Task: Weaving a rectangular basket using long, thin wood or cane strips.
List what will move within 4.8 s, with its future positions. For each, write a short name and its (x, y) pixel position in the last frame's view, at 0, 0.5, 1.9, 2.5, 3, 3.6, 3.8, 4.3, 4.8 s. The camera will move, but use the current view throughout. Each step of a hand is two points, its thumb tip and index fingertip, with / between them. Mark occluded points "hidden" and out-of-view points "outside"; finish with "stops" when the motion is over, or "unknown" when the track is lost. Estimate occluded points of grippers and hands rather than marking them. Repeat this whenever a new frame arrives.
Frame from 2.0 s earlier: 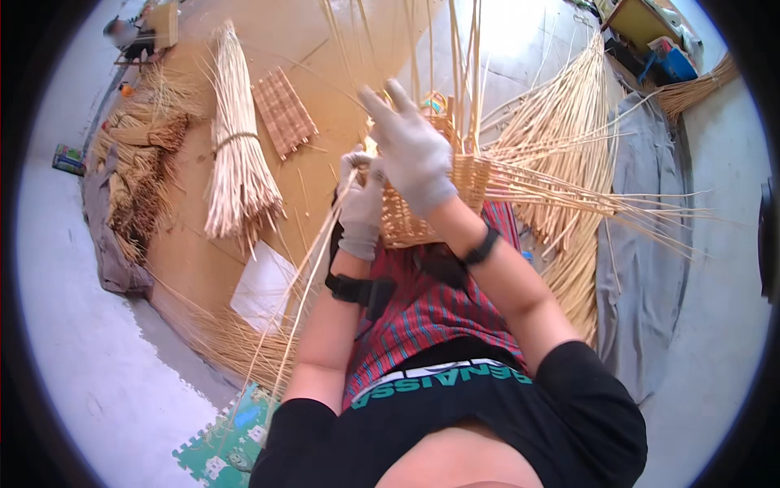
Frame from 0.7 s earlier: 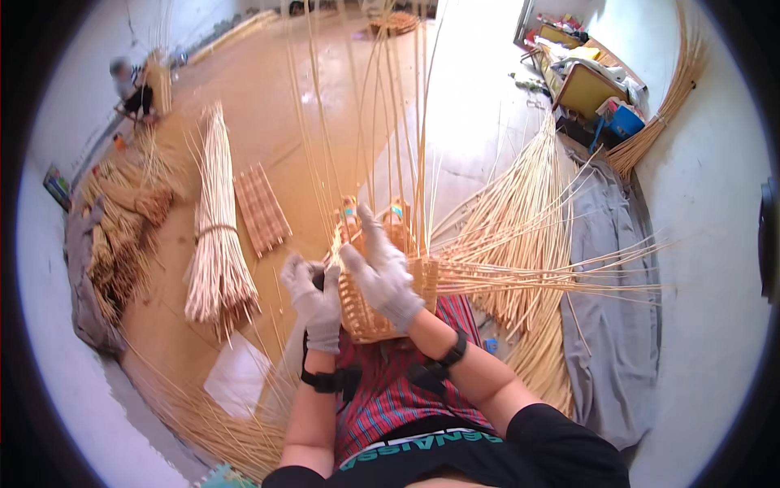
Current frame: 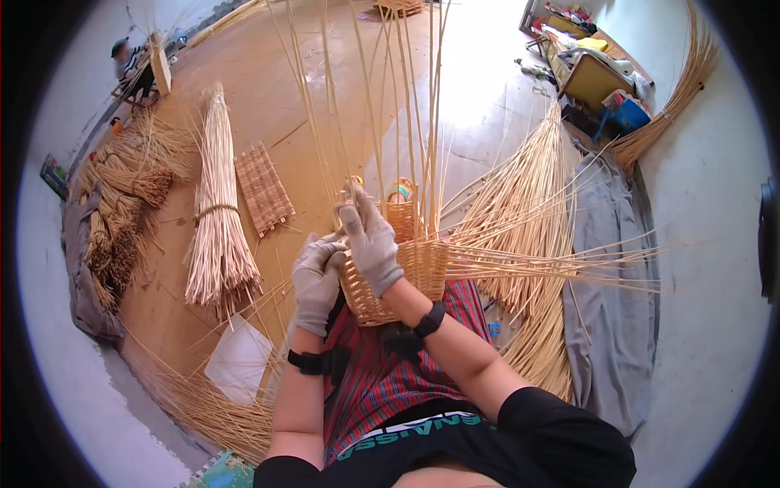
woven wicker basket: (395, 268) (387, 263) (398, 265) (395, 256) (387, 266) (401, 263) (395, 262) (393, 256) (381, 254)
long thin cane strip: hidden hidden (285, 339) (257, 331) (251, 310) (265, 186) stops
left hand: (340, 253)/(341, 247) (352, 256)/(348, 239) (353, 266)/(339, 255) (337, 254)/(356, 244) (349, 256)/(355, 255) (370, 254)/(357, 235) (400, 264)/(405, 228) (383, 228)/(370, 180) (374, 225)/(363, 183)
right hand: (344, 215)/(343, 201) (430, 228)/(407, 227) (330, 316)/(310, 296) (361, 316)/(349, 295) (411, 267)/(403, 258) (441, 234)/(437, 222) (428, 189)/(428, 154) (394, 208)/(401, 180) (406, 243)/(409, 221)

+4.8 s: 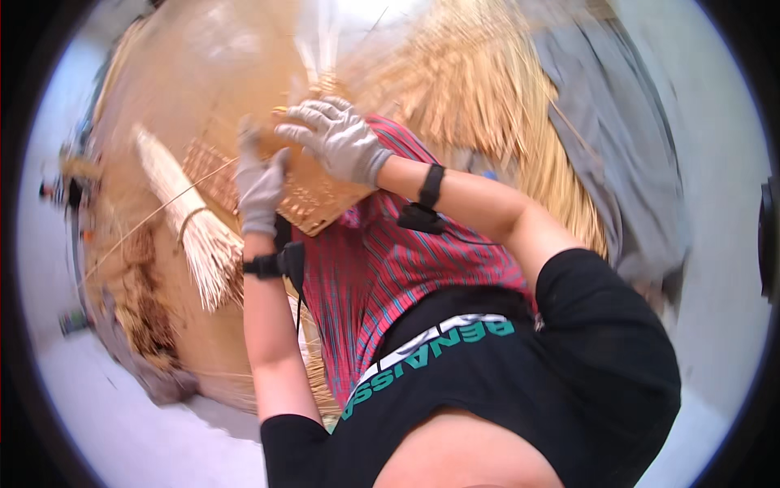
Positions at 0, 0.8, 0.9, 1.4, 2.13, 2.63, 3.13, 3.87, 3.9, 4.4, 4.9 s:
woven wicker basket: (314, 168) (300, 167) (299, 170) (308, 147) (326, 142) stops
blue tape measure: hidden hidden hidden (485, 176) (387, 234) (329, 194) (383, 226) (390, 227) stops
red-handled pruning shears: hidden (473, 165) (473, 165) (473, 165) (473, 165) (473, 165) (473, 165) (475, 189) (479, 189) (495, 136) (453, 155)
left hand: (280, 150)/(246, 122) (255, 197)/(255, 194) (259, 198)/(258, 194) (310, 183)/(274, 172) (413, 231)/(401, 226) (298, 153)/(332, 167) (357, 201)/(366, 193) (366, 198)/(383, 194) (369, 196)/(386, 194) (378, 193)/(385, 191) (378, 191)/(388, 190)
right hand: (314, 148)/(303, 127) (477, 199)/(481, 180) (482, 190)/(481, 188) (485, 170)/(485, 162) (494, 147)/(491, 148) (492, 237)/(497, 235) (513, 196)/(513, 194) (458, 180)/(468, 162) (459, 180)/(469, 161) (469, 161)/(465, 141) (434, 180)/(429, 167)

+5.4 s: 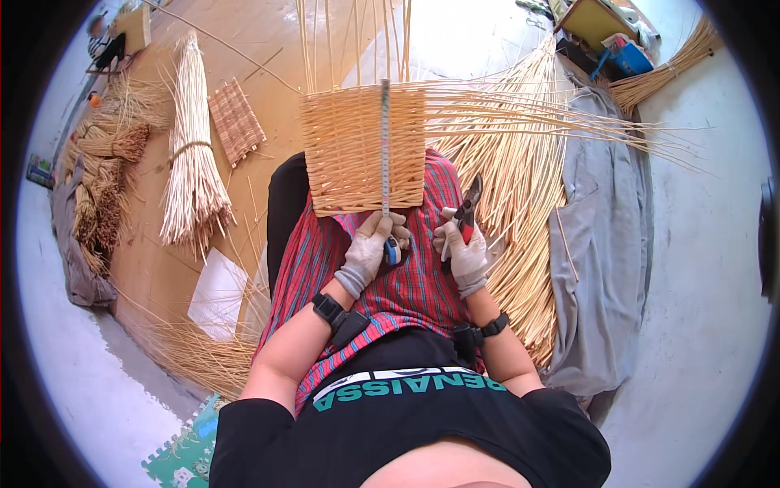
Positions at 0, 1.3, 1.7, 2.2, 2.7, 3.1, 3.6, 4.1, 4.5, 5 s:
woven wicker basket: (366, 150) (363, 153) (363, 153) (362, 149) (361, 150) (366, 169) (359, 176) (349, 168) (349, 168) (365, 178)
blue tape measure: (392, 251) (383, 252) (397, 253) (407, 242) (405, 243) hidden hidden hidden hidden hidden
red-handled pruning shears: (467, 215) (420, 86) (415, 83) (419, 78) (410, 85) (417, 121) (414, 168) (342, 158) (355, 161) (371, 126)
long thin cane strip: (225, 44) (225, 44) (225, 44) (225, 44) (225, 44) (225, 44) (225, 44) (253, 213) (199, 189) hidden
left hand: (389, 216)/(402, 220) (377, 214)/(392, 219) (395, 212)/(409, 221) (410, 211)/(417, 209) (410, 211)/(417, 209) (326, 176)/(316, 163) (285, 178)/(256, 154) (307, 185)/(311, 172) (283, 174)/(297, 167) (328, 162)/(316, 137)
right hand: (449, 223)/(447, 212) (418, 108)/(421, 94) (416, 103)/(418, 102) (414, 92)/(420, 96) (410, 95)/(414, 90) (420, 138)/(421, 121) (415, 192)/(427, 141) (355, 183)/(368, 145) (365, 188)/(376, 152) (396, 149)/(410, 116)

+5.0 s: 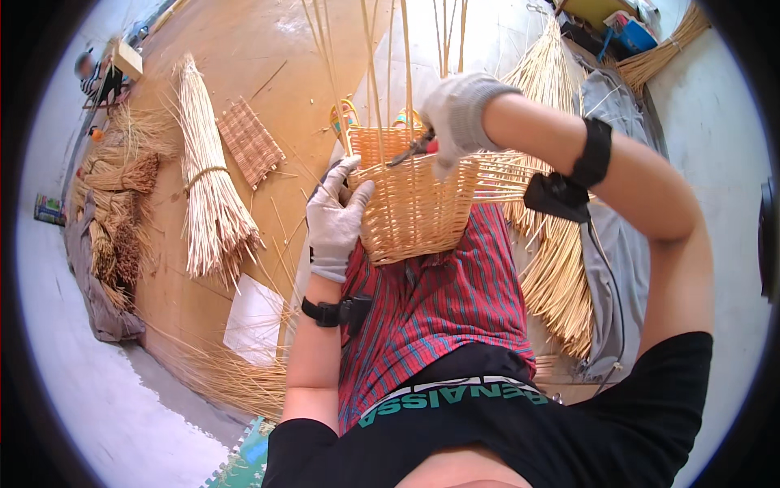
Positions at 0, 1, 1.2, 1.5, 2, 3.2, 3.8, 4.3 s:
woven wicker basket: (412, 200) (396, 198) (388, 201) (382, 199) (382, 192) (387, 194) (385, 192) (374, 196)
blue tape measure: hidden hidden hidden hidden hidden (486, 171) (473, 186) hidden
red-handled pruning shears: (417, 148) (493, 263) (524, 254) (525, 261) (401, 138) (468, 132) (468, 142) (525, 236)
left hand: (369, 186)/(353, 160) (328, 217)/(323, 226) (347, 222)/(347, 222) (463, 166)/(457, 145) (459, 154)/(455, 148) (534, 151)/(532, 152) (519, 170)/(518, 166) (430, 200)/(415, 161)
right hand: (447, 170)/(454, 133) (470, 275)/(482, 250) (490, 269)/(497, 246) (512, 261)/(507, 222) (420, 102)/(406, 97) (493, 98)/(485, 93) (496, 113)/(494, 106) (509, 251)/(509, 248)

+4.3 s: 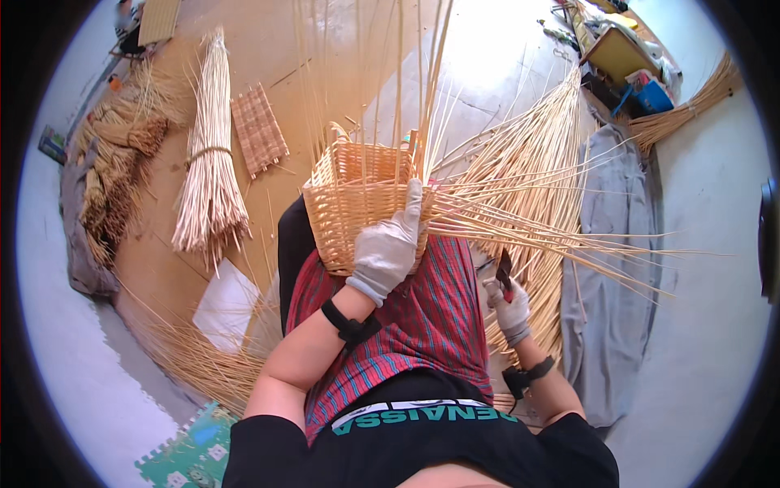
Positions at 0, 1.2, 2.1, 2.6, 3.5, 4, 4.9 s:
woven wicker basket: (366, 210) (365, 180) (380, 188) (387, 182) (385, 179) (384, 171) (389, 179)
blue tape measure: hidden hidden hidden (395, 282) (423, 263) (412, 278) (427, 274)
red-handled pruning shears: (505, 276) (483, 311) hidden hidden hidden hidden hidden
left hand: (417, 225)/(411, 184) (236, 355)/(229, 354) (356, 146)/(366, 125) (394, 250)/(391, 245) (354, 253)/(339, 202) (349, 232)/(338, 188) (356, 242)/(347, 205)
right hand: (486, 287)/(487, 284) (492, 289)/(494, 288) (370, 143)/(394, 116) (403, 260)/(395, 239) (420, 238)/(415, 249) (409, 249)/(406, 262) (431, 246)/(420, 256)

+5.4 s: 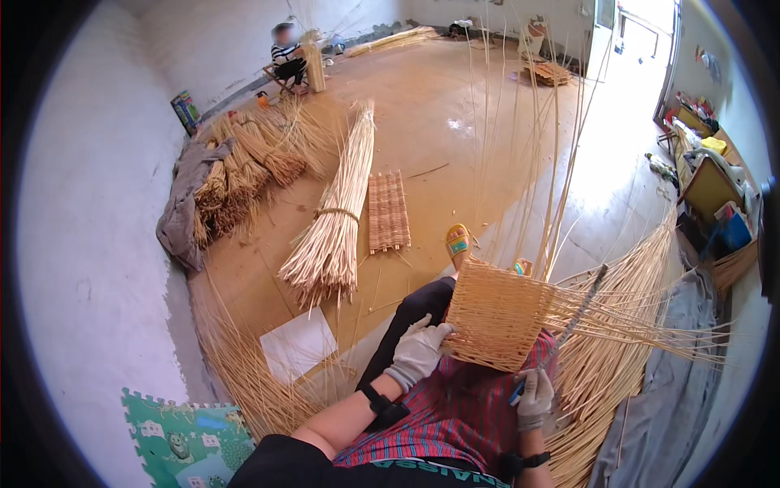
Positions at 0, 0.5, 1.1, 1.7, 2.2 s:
left hand: (452, 348)/(451, 329) (450, 350)/(450, 335) (458, 339)/(455, 332) (536, 320)/(537, 279) (531, 322)/(537, 284)
right hand: (535, 372)/(522, 380) (533, 371)/(522, 379) (526, 374)/(517, 379) (520, 378)/(513, 380) (519, 377)/(512, 378)

